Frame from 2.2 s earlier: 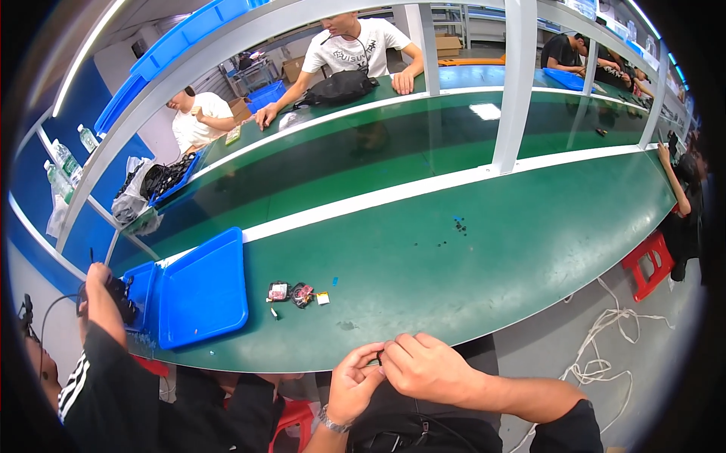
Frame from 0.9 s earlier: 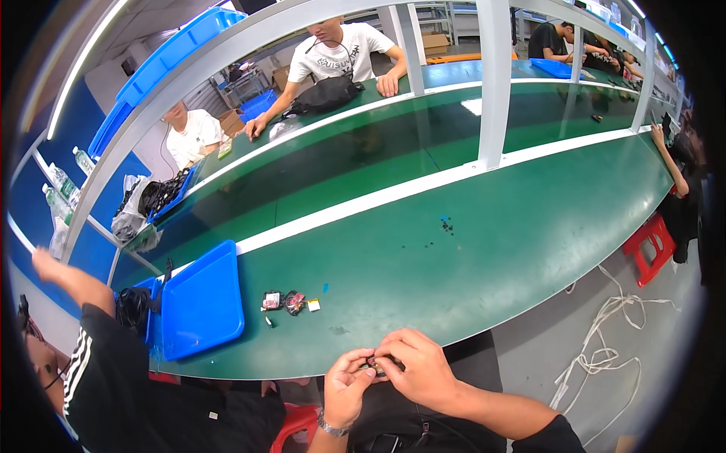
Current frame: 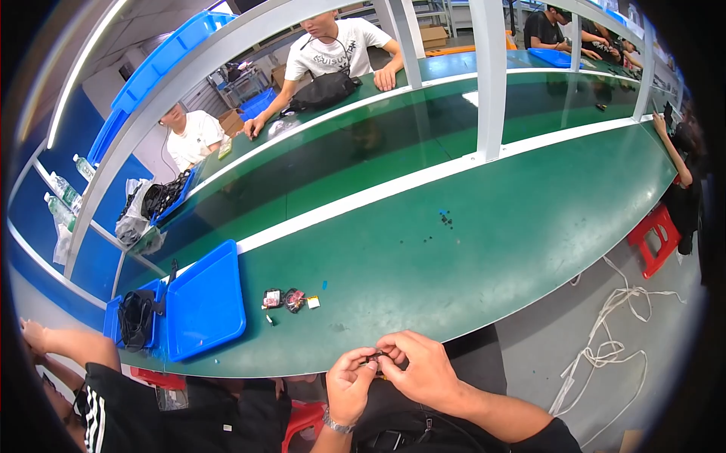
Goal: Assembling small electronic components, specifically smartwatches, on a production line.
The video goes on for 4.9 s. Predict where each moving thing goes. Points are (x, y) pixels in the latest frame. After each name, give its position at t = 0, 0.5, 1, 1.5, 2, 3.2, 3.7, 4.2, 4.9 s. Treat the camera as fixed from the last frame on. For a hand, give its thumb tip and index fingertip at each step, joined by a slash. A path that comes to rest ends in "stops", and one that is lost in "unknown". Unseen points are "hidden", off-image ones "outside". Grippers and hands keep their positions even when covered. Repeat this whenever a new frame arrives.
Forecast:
smartwatch case with circuit board and battery: (378, 359) (352, 265) (334, 327) (334, 333) (347, 332) (359, 334) stops
left hand: (371, 364)/(370, 349) (335, 346)/(328, 326) (327, 333)/(326, 319) (330, 333)/(330, 324) (337, 336)/(338, 323) (349, 337)/(349, 321) (354, 338)/(352, 324) (360, 344)/(357, 326) (357, 338)/(357, 328)
right hand: (381, 358)/(382, 344) (359, 254)/(360, 244) (337, 322)/(337, 311) (338, 343)/(337, 332) (353, 332)/(351, 317) (363, 330)/(359, 318) (366, 333)/(361, 321) (370, 332)/(369, 329) (369, 336)/(368, 329)

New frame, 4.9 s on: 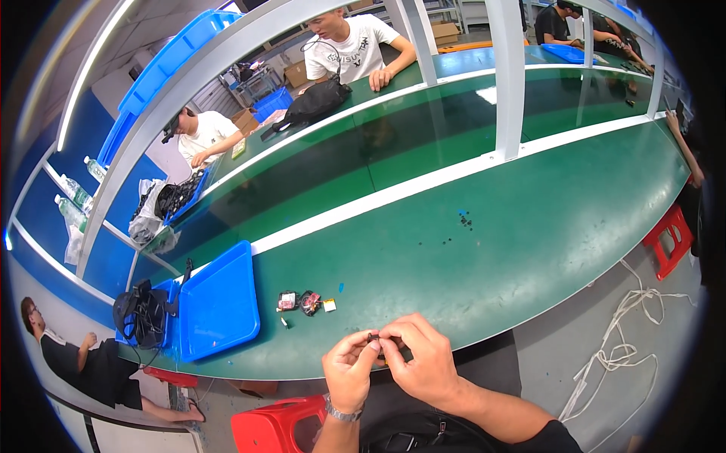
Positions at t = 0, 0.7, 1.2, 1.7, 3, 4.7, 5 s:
smartwatch case with circuit board and battery: (375, 339) (380, 336) (382, 336) (381, 337) (374, 279) (395, 161) (395, 161)
smartwatch case with circuit board and battery: (311, 302) (311, 302) (311, 302) (311, 302) (311, 302) (337, 324) (351, 329)
left hand: (374, 342)/(373, 331) (375, 344)/(371, 324) (378, 345)/(374, 325) (375, 344)/(371, 327) (352, 338)/(349, 319) (330, 332)/(319, 311) (350, 325)/(346, 314)
right hand: (386, 340)/(385, 333) (392, 344)/(385, 321) (396, 341)/(393, 322) (395, 340)/(392, 326) (397, 276)/(398, 264) (335, 304)/(336, 312) (378, 339)/(356, 320)

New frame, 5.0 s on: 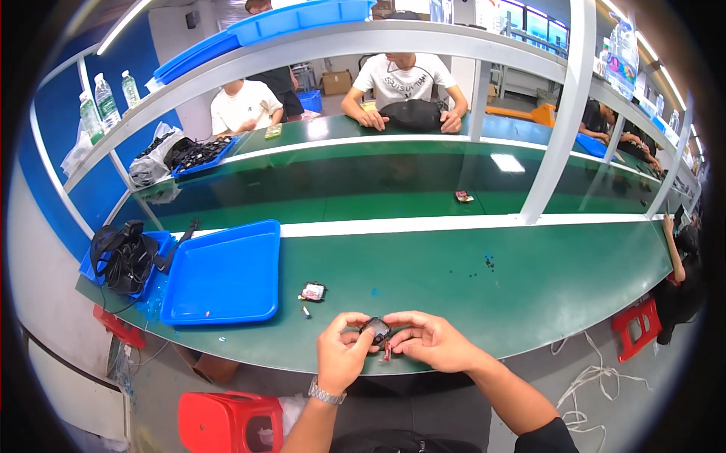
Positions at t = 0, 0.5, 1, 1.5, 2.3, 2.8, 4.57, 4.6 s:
smartwatch case with circuit board and battery: (377, 332) (389, 328) (407, 348) (404, 353) (397, 352) (397, 349) (415, 346) (413, 347)
left hand: (372, 329)/(369, 318) (384, 325)/(384, 309) (398, 339)/(397, 329) (394, 341)/(395, 333) (394, 345)/(394, 339) (389, 341)/(392, 335) (400, 425)/(401, 426) (401, 426)/(401, 424)
right hand: (402, 345)/(384, 324) (408, 354)/(396, 345) (411, 333)/(406, 334) (408, 342)/(405, 335) (404, 354)/(402, 341) (405, 355)/(401, 339) (425, 342)/(419, 330) (424, 342)/(419, 331)

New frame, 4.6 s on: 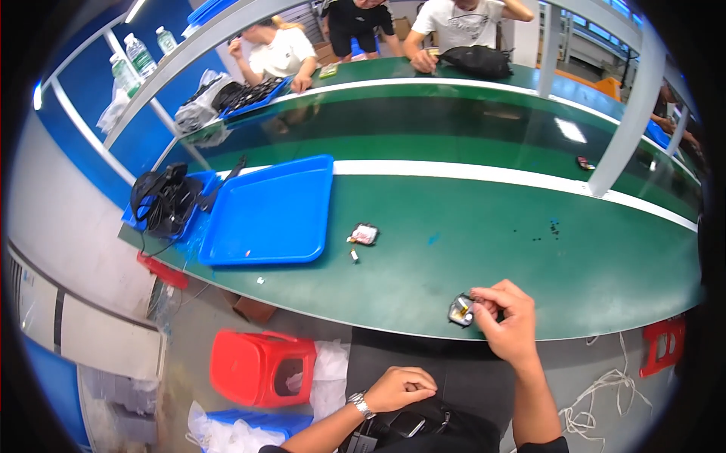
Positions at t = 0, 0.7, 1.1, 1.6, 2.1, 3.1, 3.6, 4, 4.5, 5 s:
smartwatch case with circuit board and battery: (463, 309) (453, 311) (451, 312) (458, 312) (457, 314) (443, 315) (450, 317) (429, 308) (449, 317) (451, 316)
left hand: (431, 392)/(431, 390) (417, 331)/(418, 327) (494, 231)/(499, 224) (462, 247)/(461, 249) (430, 302)/(427, 282) (432, 304)/(425, 274) (435, 309)/(439, 279) (419, 295)/(420, 279) (440, 306)/(445, 280) (439, 308)/(448, 282)
right hand: (476, 306)/(472, 292) (464, 309)/(456, 294) (457, 311)/(450, 298) (464, 313)/(458, 300) (461, 316)/(457, 302) (456, 314)/(451, 304) (462, 316)/(457, 309) (442, 309)/(436, 306) (460, 314)/(454, 307) (463, 314)/(456, 309)

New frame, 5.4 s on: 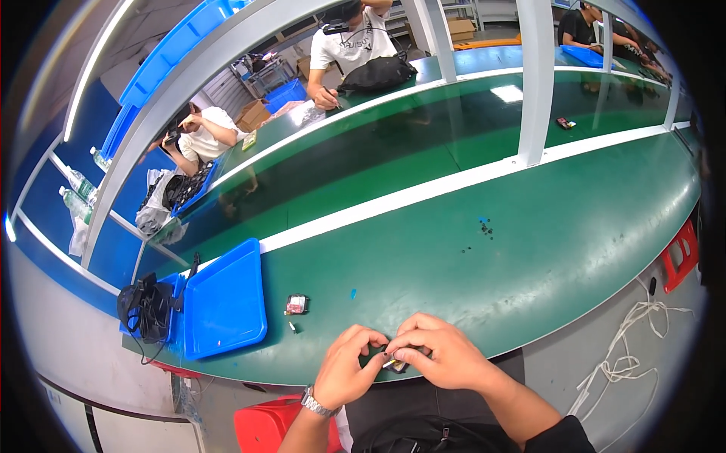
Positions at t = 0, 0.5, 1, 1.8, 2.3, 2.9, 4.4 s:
smartwatch case with circuit board and battery: (396, 360) (392, 364) (386, 370) (385, 372) (381, 376) (388, 377) (397, 374)
left hand: (380, 356)/(381, 341) (384, 368)/(382, 344) (376, 377)/(377, 359) (371, 381)/(370, 366) (367, 385)/(365, 372) (373, 387)/(370, 374) (385, 385)/(381, 371)
right hand: (400, 351)/(392, 350) (403, 365)/(399, 361) (394, 378)/(391, 374) (385, 387)/(383, 381) (387, 389)/(380, 383) (391, 391)/(389, 385) (398, 388)/(396, 382)

